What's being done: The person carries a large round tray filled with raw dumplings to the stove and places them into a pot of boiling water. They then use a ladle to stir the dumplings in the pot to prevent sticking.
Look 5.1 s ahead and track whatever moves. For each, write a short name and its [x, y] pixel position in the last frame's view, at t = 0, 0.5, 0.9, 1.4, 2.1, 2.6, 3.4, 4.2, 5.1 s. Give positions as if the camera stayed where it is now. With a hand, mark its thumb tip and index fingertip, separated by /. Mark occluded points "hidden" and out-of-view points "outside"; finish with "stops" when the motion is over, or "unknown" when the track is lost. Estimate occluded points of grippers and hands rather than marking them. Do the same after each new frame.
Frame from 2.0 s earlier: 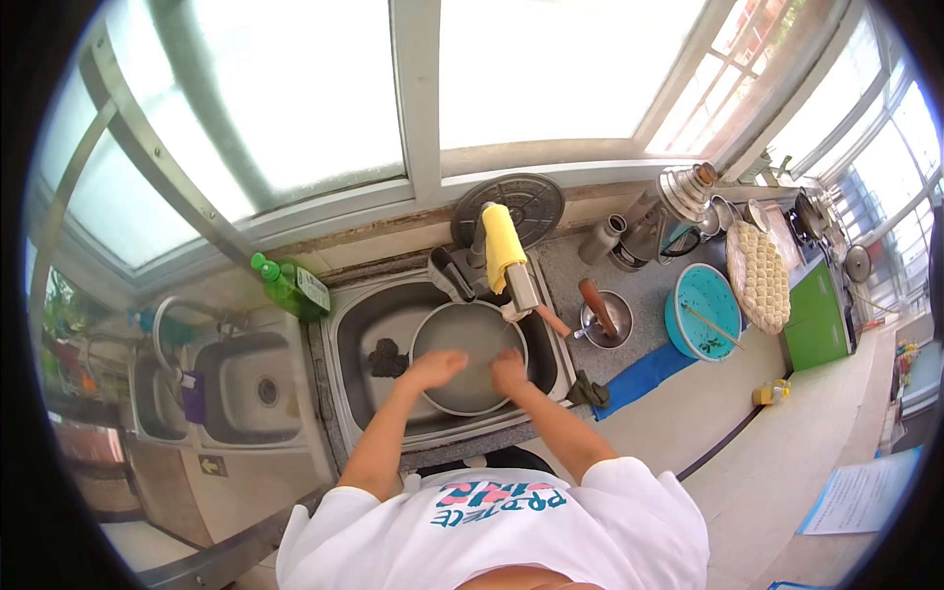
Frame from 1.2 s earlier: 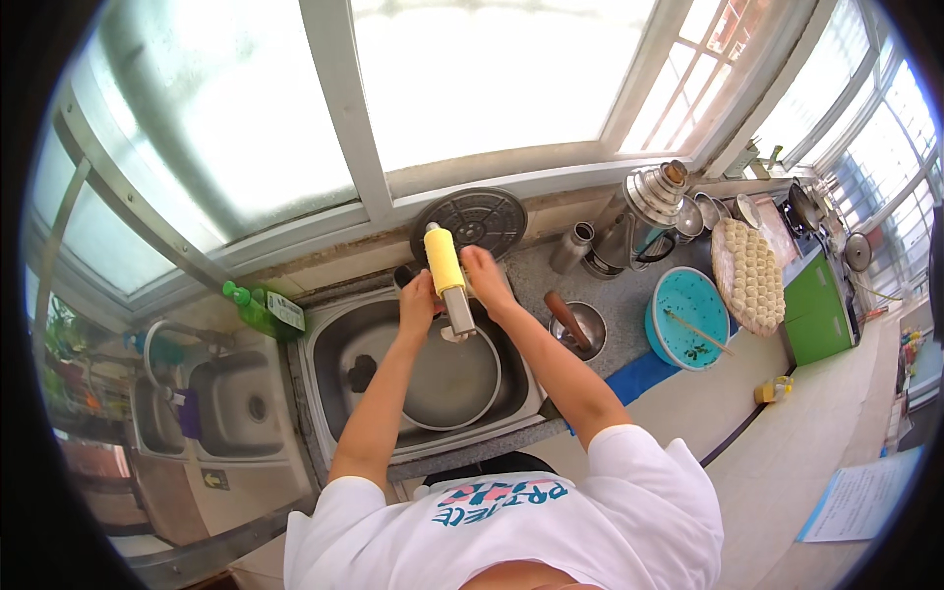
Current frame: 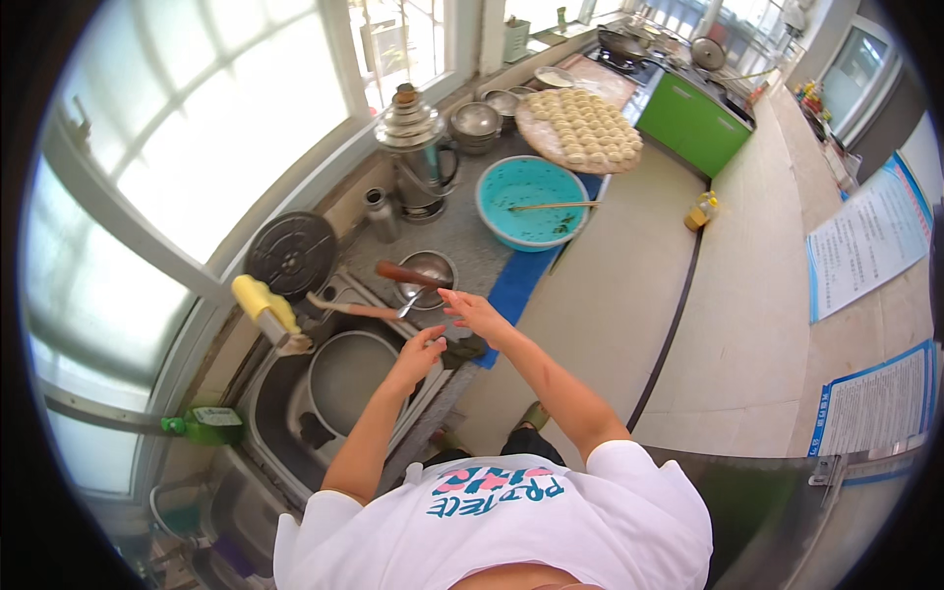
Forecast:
large round dumpling tray: [578, 130] [578, 130] [578, 130] [581, 136] [564, 151] [580, 133] [680, 89] [683, 68] [675, 63]
left hand: [444, 339]/[444, 330] [573, 271]/[565, 264] [603, 215]/[594, 209] [546, 148]/[530, 142] [508, 159]/[501, 164] [520, 144]/[512, 138] [650, 73]/[649, 78] [685, 68]/[678, 67] [693, 80]/[679, 77]
right hand: [451, 294]/[441, 292] [601, 252]/[585, 252] [645, 214]/[629, 215] [657, 141]/[646, 140] [618, 139]/[609, 139] [632, 129]/[626, 125] [724, 101]/[720, 100] [722, 78]/[720, 77] [684, 44]/[682, 42]

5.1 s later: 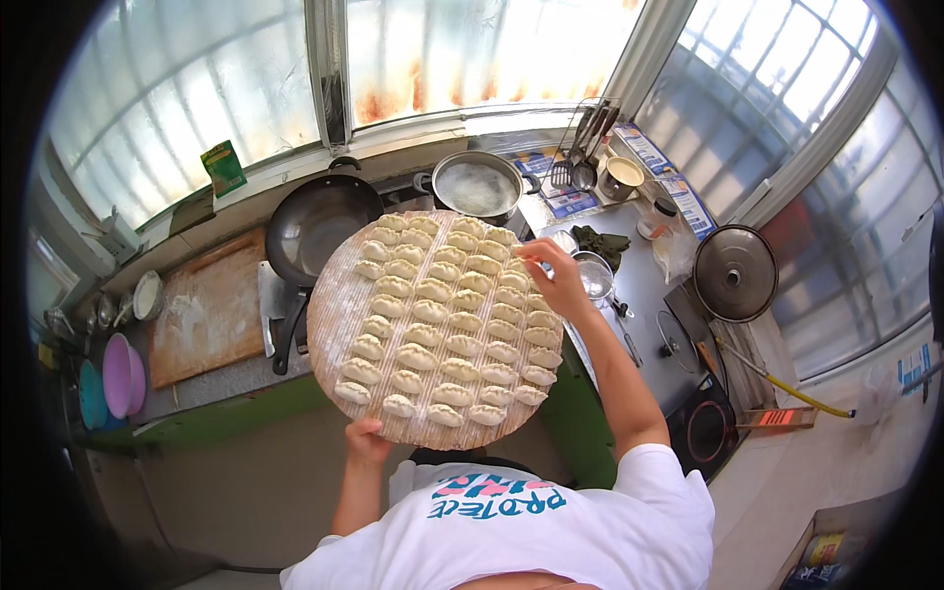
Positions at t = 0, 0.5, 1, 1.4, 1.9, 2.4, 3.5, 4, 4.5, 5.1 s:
large round dumpling tray: [435, 327] [430, 309] [442, 306] [441, 307] [442, 307] [442, 306] [439, 307] stops
handful of raw dumplings: [469, 248] [449, 233] [447, 232] [442, 230] [456, 199] hidden hidden hidden hidden hidden
handful of raw dumplings: hidden hidden hidden hidden hidden [472, 225] [464, 221] [470, 191] hidden hidden
left hand: [375, 426]/[387, 381] [391, 407]/[398, 365] [420, 406]/[417, 365] [424, 403]/[421, 366] unknown
right hand: [527, 265]/[521, 256] [449, 259]/[431, 253] [447, 259]/[434, 258] [442, 252]/[431, 253] [456, 207]/[442, 206] [565, 246]/[560, 243] [467, 243]/[459, 247] [532, 169]/[526, 164] [524, 246]/[507, 240] [495, 260]/[475, 261]

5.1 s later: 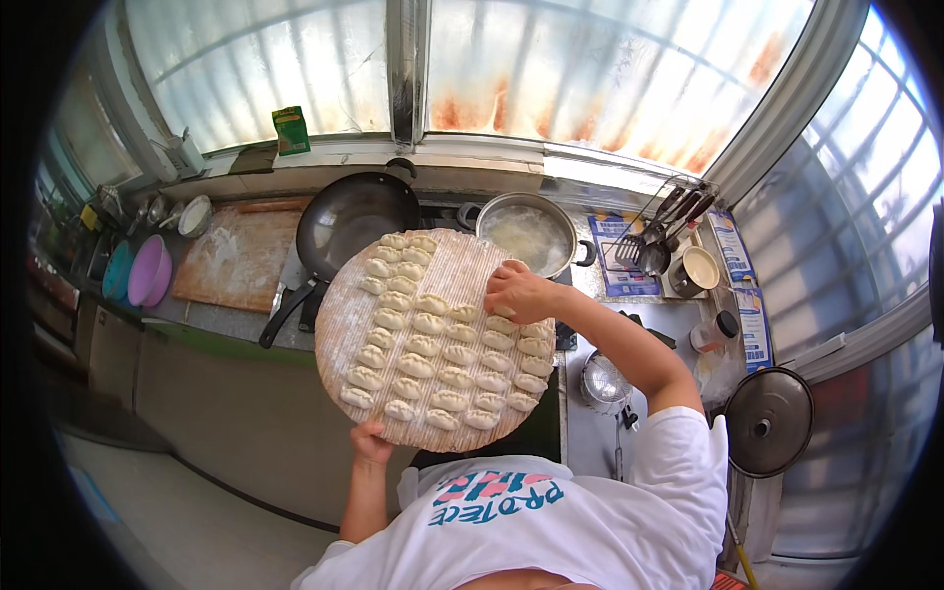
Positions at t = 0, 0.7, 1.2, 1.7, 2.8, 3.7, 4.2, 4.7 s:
handful of raw dumplings: [507, 288] [518, 242] hidden hidden hidden hidden hidden hidden
handful of raw dumplings: hidden [532, 300] [531, 295] [535, 303] [530, 248] hidden hidden hidden
right hand: [514, 318]/[493, 312] [542, 232]/[524, 221] [598, 323]/[588, 303] [549, 322]/[518, 311] [569, 232]/[559, 218] [499, 255]/[498, 242] [485, 256]/[481, 241] [488, 249]/[487, 229]

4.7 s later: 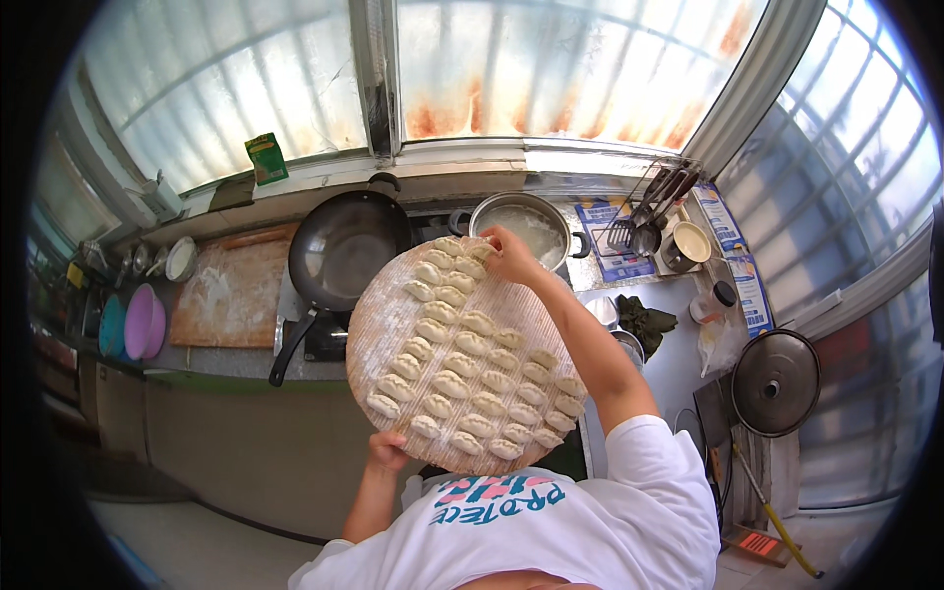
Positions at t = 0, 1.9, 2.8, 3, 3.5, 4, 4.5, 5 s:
large round dumpling tray: [465, 355] [308, 427] [185, 433] [164, 405] [152, 358] [140, 373] [146, 369] [164, 339]
pink plastic basin: [145, 322] [145, 322] [145, 322] [145, 322] [145, 322] [156, 314] [161, 319] [172, 316]
left hand: [400, 440]/[416, 399] [335, 525]/[311, 481] [224, 497]/[214, 474] [199, 468]/[191, 447] [173, 419]/[171, 400] [160, 431]/[159, 413] [162, 422]/[164, 404] [172, 384]/[177, 371]
right hand: [488, 255]/[484, 235] [419, 341]/[399, 343] [223, 375]/[219, 377] [200, 353]/[197, 354] [186, 317]/[185, 322] [187, 319]/[191, 318] [206, 320]/[208, 321] [222, 338]/[224, 338]

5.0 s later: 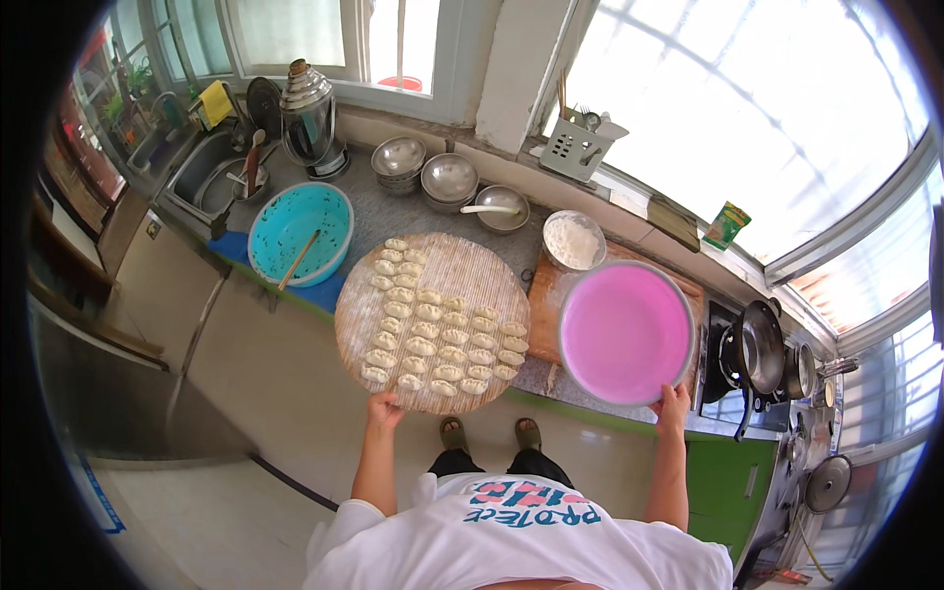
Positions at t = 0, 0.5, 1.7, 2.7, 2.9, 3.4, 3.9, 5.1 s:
large round dumpling tray: [432, 323] [432, 305] [432, 291] stops
pink plastic basin: [627, 332] [622, 322] [487, 240] [268, 196] [267, 207] stops
left hand: [389, 395]/[397, 372] [385, 366]/[389, 355] [307, 284]/[318, 293] [261, 288]/[266, 295] [281, 302]/[287, 307] [334, 282]/[341, 282] [448, 300]/[456, 300] [724, 479]/[721, 480]
right hand: [664, 382]/[663, 382] [659, 386]/[658, 383] [559, 294]/[555, 289] [311, 222]/[311, 229] [310, 230]/[309, 240] [378, 245]/[373, 247] [467, 311]/[491, 292] [751, 491]/[741, 476]

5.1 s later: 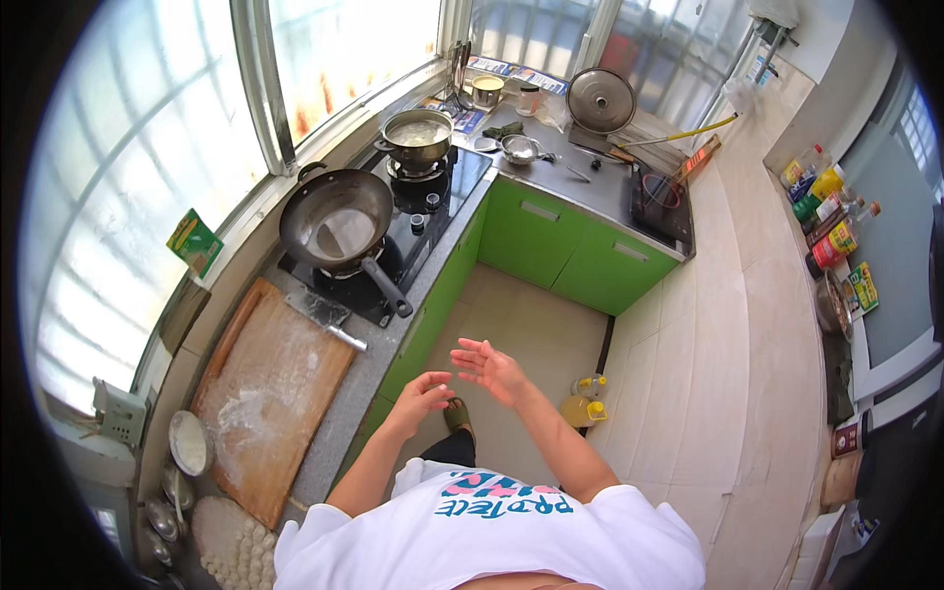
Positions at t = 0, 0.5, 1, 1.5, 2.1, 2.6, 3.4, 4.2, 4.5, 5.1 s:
metal spatula with black handle: [490, 146] [490, 146] [490, 146] [490, 146] [491, 145] [480, 91] [489, 78] [503, 78] [484, 72] [457, 90]
left hand: [444, 386]/[450, 377] [484, 272]/[487, 265] [489, 196]/[488, 194] [492, 173]/[489, 174] [488, 170]/[485, 172] [481, 168]/[478, 169] [492, 119]/[490, 103] [517, 118]/[510, 111] [513, 108]/[512, 109] [499, 114]/[497, 111]
right hand: [486, 341]/[461, 343] [527, 226]/[507, 229] [537, 142]/[523, 147] [542, 163]/[538, 155] [543, 161]/[538, 154] [535, 111]/[526, 103] [537, 116]/[529, 107] [539, 119]/[533, 118] [535, 109]/[522, 107] [517, 121]/[502, 100]

